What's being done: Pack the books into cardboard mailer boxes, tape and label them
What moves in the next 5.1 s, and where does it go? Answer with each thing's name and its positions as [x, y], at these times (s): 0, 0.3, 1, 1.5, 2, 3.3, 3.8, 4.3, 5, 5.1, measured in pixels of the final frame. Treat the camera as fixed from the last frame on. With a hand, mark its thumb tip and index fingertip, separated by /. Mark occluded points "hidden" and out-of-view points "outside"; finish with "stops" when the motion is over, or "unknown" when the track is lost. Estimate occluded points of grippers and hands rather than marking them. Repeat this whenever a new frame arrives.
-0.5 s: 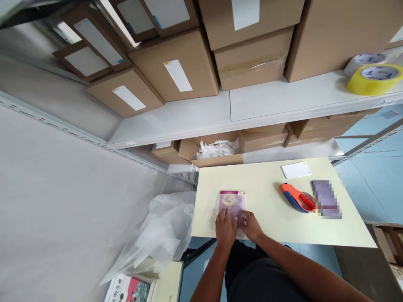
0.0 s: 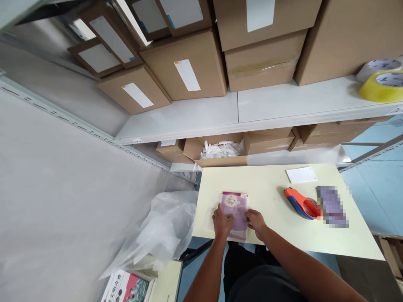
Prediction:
purple book: [234, 215] [229, 216] [199, 211] [209, 209] [208, 210] [200, 232] stops
translucent wrapping sheet: [233, 219] [231, 220] [203, 214] [212, 212] [211, 212] [203, 228] stops
left hand: [230, 215]/[219, 203] [227, 213]/[220, 206] [199, 203]/[205, 209] [204, 209]/[205, 202] [207, 221]/[202, 211] outside outside unknown
right hand: [243, 212]/[243, 212] [235, 211]/[240, 211] [208, 220]/[211, 213] [220, 210]/[225, 206] [219, 215]/[222, 217] unknown

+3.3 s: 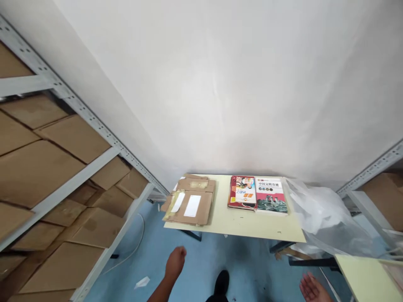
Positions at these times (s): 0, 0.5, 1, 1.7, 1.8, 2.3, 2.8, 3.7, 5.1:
cardboard mailer box with white labels: [192, 202] [187, 202] [184, 198] [229, 223] [228, 223] [228, 230] [260, 235] [242, 214] [201, 165]
cardboard mailer box with yellowish tape: hidden hidden [190, 221] [190, 221] [190, 221] [202, 226] [206, 226] [199, 204] [167, 209]
flattened cardboard mailer box: [170, 201] [170, 201] [170, 201] [170, 201] [170, 201] [170, 201] [170, 201] [162, 200] [181, 207]
left hand: [186, 253]/[186, 251] [173, 212]/[171, 212] [175, 209]/[177, 208] [226, 247]/[230, 252] [229, 250]/[232, 254] [202, 236]/[206, 221] [208, 236]/[208, 218] [166, 204]/[167, 202] [128, 216]/[129, 216]

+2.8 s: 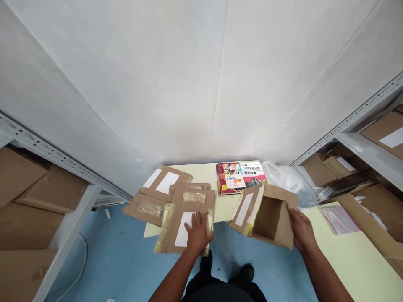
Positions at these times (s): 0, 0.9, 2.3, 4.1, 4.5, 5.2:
cardboard mailer box with white labels: [266, 215] [245, 200] [198, 156] hidden hidden hidden
cardboard mailer box with yellowish tape: [187, 221] [174, 200] [130, 216] [266, 235] [312, 254] [307, 260]
flattened cardboard mailer box: [157, 194] [135, 207] [171, 209] hidden hidden hidden
left hand: [208, 231]/[204, 213] [146, 211]/[145, 208] [83, 245]/[82, 244] unknown
right hand: [286, 205]/[284, 206] [267, 191]/[264, 191] [208, 142]/[206, 145] [345, 275]/[335, 265] outside outside

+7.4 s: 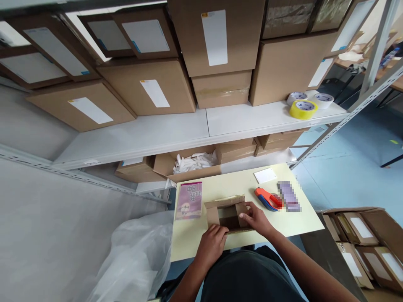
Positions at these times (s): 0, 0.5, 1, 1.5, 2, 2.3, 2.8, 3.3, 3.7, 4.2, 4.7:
cardboard mailer box with yellowish tape: [227, 215] [226, 216] [226, 218] [226, 217] [225, 216] [225, 216] [227, 217] [228, 214] [229, 215] [224, 221] [220, 225]
orange and blue tape dispenser: [268, 200] [268, 200] [268, 200] [268, 200] [268, 200] [268, 200] [268, 200] [267, 199] [254, 203] [239, 216] [244, 216]
left hand: [225, 235]/[230, 234] [225, 230]/[223, 236] [216, 236]/[216, 242] [214, 233]/[216, 237] [206, 220]/[199, 208] [207, 221]/[202, 207] [210, 225]/[212, 221] [211, 218]/[209, 209] [213, 219]/[208, 207] [214, 219]/[210, 206] [216, 225]/[219, 220]
right hand: [241, 213]/[242, 207] [243, 224]/[242, 223] [244, 229]/[242, 229] [243, 225]/[240, 226] [242, 223]/[240, 224] [242, 223]/[240, 224] [246, 219]/[249, 216] [267, 207]/[266, 200] [255, 210]/[256, 210] [240, 218]/[243, 219] [243, 221]/[246, 220]

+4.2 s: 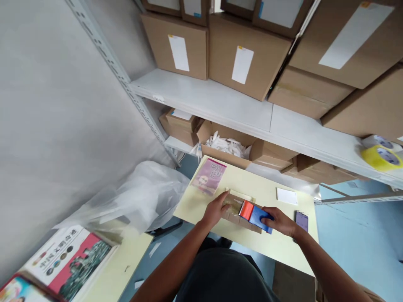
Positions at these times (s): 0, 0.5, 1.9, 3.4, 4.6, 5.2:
cardboard mailer box with yellowish tape: [238, 211] [238, 213] [238, 213] [244, 210] [246, 212] [250, 212]
orange and blue tape dispenser: [256, 216] [257, 220] [239, 209] [264, 218] [289, 234] [296, 238]
left hand: [229, 205]/[231, 192] [236, 212]/[236, 208] [218, 203]/[218, 199] [226, 210]/[231, 194] [234, 223]/[245, 204] [242, 227]/[256, 210]
right hand: [261, 219]/[263, 222] [262, 223]/[263, 224] [241, 211]/[245, 213] [263, 222]/[266, 221] [289, 235]/[292, 237] [296, 240]/[299, 242]

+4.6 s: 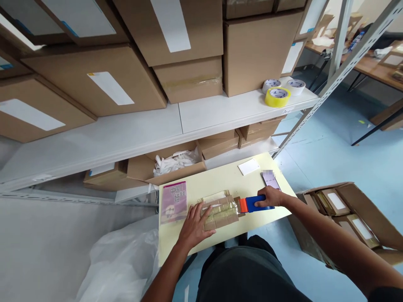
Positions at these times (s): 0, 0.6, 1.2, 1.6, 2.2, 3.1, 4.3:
orange and blue tape dispenser: [255, 204] [262, 202] [258, 202] [252, 189] stops
left hand: [213, 230]/[212, 206] [223, 227]/[224, 204] [221, 228]/[225, 210] [221, 228]/[225, 210] [223, 227]/[224, 209] [196, 232]/[194, 220] [191, 216]/[193, 215]
right hand: [255, 206]/[261, 203] [263, 204]/[268, 202] [255, 206]/[259, 204] [256, 197]/[251, 193] [228, 221]/[232, 203] [234, 213]/[233, 211] [245, 206]/[244, 204]

